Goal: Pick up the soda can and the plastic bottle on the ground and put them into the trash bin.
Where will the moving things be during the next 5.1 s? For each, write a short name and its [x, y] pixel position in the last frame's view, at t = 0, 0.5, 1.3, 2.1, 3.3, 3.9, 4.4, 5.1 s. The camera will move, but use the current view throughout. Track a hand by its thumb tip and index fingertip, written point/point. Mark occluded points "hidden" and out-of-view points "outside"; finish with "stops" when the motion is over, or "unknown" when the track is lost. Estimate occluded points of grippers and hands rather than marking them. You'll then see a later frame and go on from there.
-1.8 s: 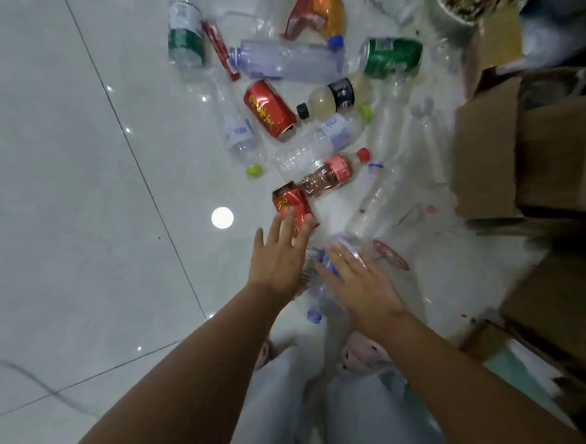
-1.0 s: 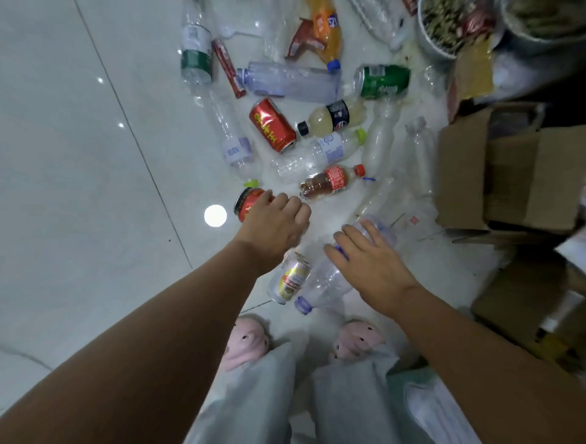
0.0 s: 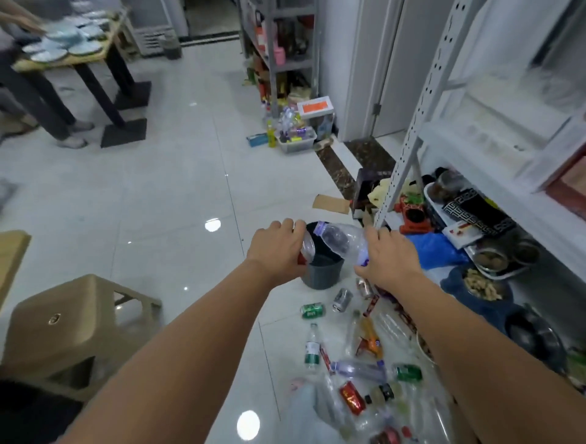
dented red soda can: [300, 247] [304, 159] [317, 217] [314, 254] hidden hidden hidden hidden
clear bottle with blue cap and label: [348, 243] [327, 166] [330, 223] [323, 255] hidden hidden hidden hidden
left hand: [303, 260]/[298, 229] [306, 169]/[303, 151] [325, 222]/[317, 215] [318, 259]/[310, 248] [313, 258]/[305, 222] outside/[415, 403] outside outside
right hand: [354, 262]/[368, 234] [328, 189]/[345, 172] [321, 230]/[335, 237] [317, 262]/[334, 263] [325, 276]/[342, 244] outside/[495, 429] outside outside

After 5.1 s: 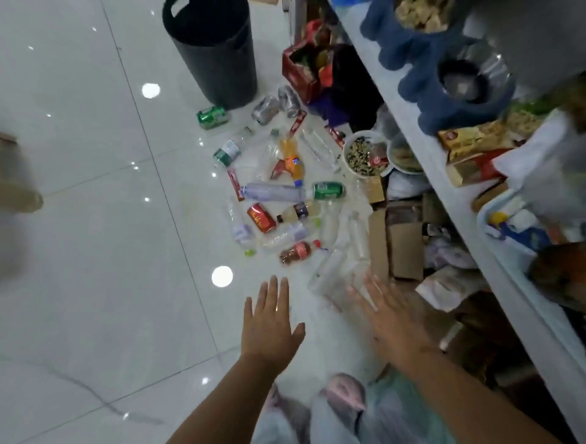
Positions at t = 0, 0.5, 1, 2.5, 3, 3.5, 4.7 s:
silver and yellow can: [277, 314] [277, 314] [279, 311] hidden hidden outside [209, 18]
clear plastic cup with red printed lid: [346, 291] [346, 291] [341, 300] hidden outside outside [210, 33]
left hand: [303, 315]/[283, 273] [288, 325]/[275, 295] [280, 326]/[269, 297] unknown
right hand: [375, 327]/[352, 279] [351, 309]/[335, 289] [335, 321]/[329, 294] unknown

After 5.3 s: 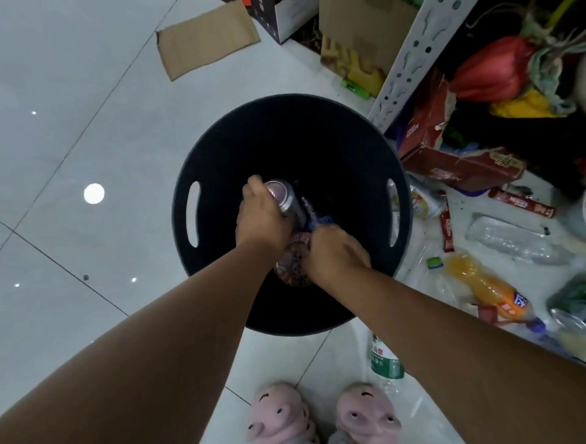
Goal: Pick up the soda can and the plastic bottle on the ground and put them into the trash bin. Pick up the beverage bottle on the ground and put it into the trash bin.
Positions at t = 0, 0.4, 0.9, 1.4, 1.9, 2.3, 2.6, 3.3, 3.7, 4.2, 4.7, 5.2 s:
silver and yellow can: [285, 203] [302, 226] stops
clear plastic cup with red printed lid: [298, 258] [291, 270] stops
small cola bottle with red cap: hidden hidden hidden outside outside outside outside outside outside hidden hidden [215, 142]
clear capless bottle: hidden hidden hidden hidden outside outside outside outside outside hidden hidden [346, 143]
left hand: [291, 215]/[263, 180] [291, 224]/[267, 188] [271, 325]/[222, 251] unknown
right hand: [309, 252]/[314, 235] [309, 262]/[309, 219] [342, 386]/[330, 290] unknown

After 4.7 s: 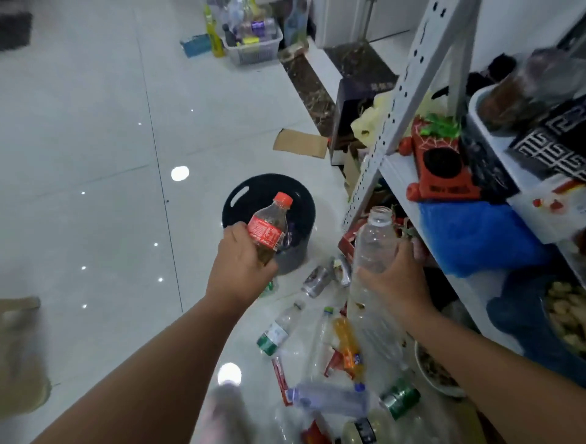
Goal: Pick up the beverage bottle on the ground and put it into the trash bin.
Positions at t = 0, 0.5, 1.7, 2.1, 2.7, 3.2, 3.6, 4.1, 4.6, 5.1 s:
small cola bottle with red cap: [267, 230] [260, 176] [268, 219] [274, 221] [283, 225] stops
clear capless bottle: [374, 270] [288, 196] [268, 252] [268, 255] hidden hidden hidden hidden hidden hidden
tall bluish transparent bottle: [328, 399] [328, 399] [328, 399] [328, 399] [328, 399] [328, 399] [328, 399] [318, 398] [320, 376] [315, 291]
Pepsi bottle with black cap: [363, 430] [363, 430] [363, 430] [363, 430] [363, 430] [363, 430] [363, 430] [358, 431] [360, 390] [352, 312]
left hand: [277, 258]/[251, 230] [257, 184]/[247, 165] [264, 217]/[259, 200] [267, 220]/[265, 203] [267, 231]/[259, 208] [292, 355]/[278, 318] [320, 442]/[309, 403] [332, 412]/[337, 381] [332, 387]/[330, 360] [333, 300]/[320, 278]
right hand: [358, 264]/[383, 246] [274, 199]/[298, 177] [282, 240]/[285, 222] [279, 239]/[281, 227] [281, 258]/[283, 234] [322, 368]/[320, 327] outside/[366, 412] [365, 439]/[355, 412] [379, 400]/[367, 377] [357, 323]/[361, 301]

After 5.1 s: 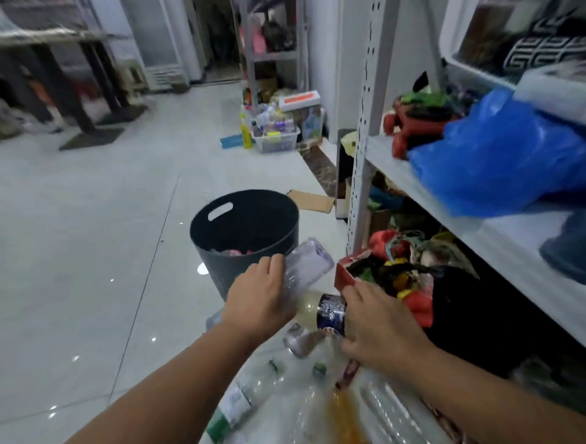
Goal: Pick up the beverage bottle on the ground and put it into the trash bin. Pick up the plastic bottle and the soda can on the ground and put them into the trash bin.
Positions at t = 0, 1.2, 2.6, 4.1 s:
tall bluish transparent bottle: [277, 282] [237, 198] [269, 237] [267, 228]
Pepsi bottle with black cap: [326, 312] [262, 256] [257, 271] [257, 271]
clear unlabeled bottle with green cap: [311, 403] [311, 403] [311, 403] [305, 427]
left hand: [302, 296]/[285, 262] [253, 206]/[237, 186] [261, 224]/[262, 216] [228, 434]/[231, 380]
right hand: [339, 343]/[345, 306] [269, 252]/[276, 239] [273, 220]/[279, 210] outside/[275, 429]

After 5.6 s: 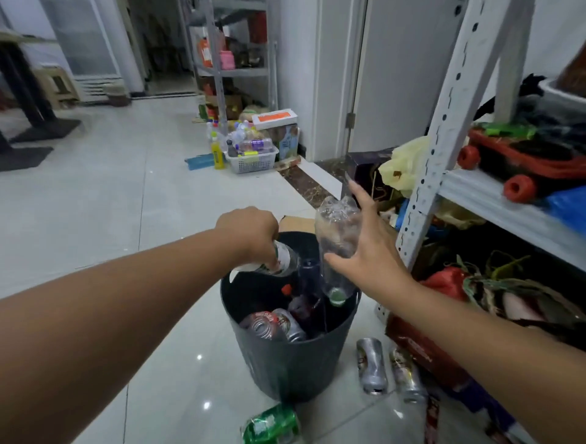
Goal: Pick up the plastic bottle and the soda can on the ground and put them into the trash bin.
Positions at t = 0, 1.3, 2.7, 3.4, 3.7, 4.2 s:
water bottle with green and white label: [270, 259] [268, 293] [277, 294] stops
clear unlabeled bottle with green cap: [338, 245] [320, 301] [332, 305] stops
orange Fanta bottle: outside outside outside outside outside [401, 360]
left hand: [280, 264]/[275, 239] [306, 273]/[292, 267] outside outside outside outside
right hand: [322, 255]/[349, 182] [310, 306]/[321, 286] outside outside outside outside/[461, 401]

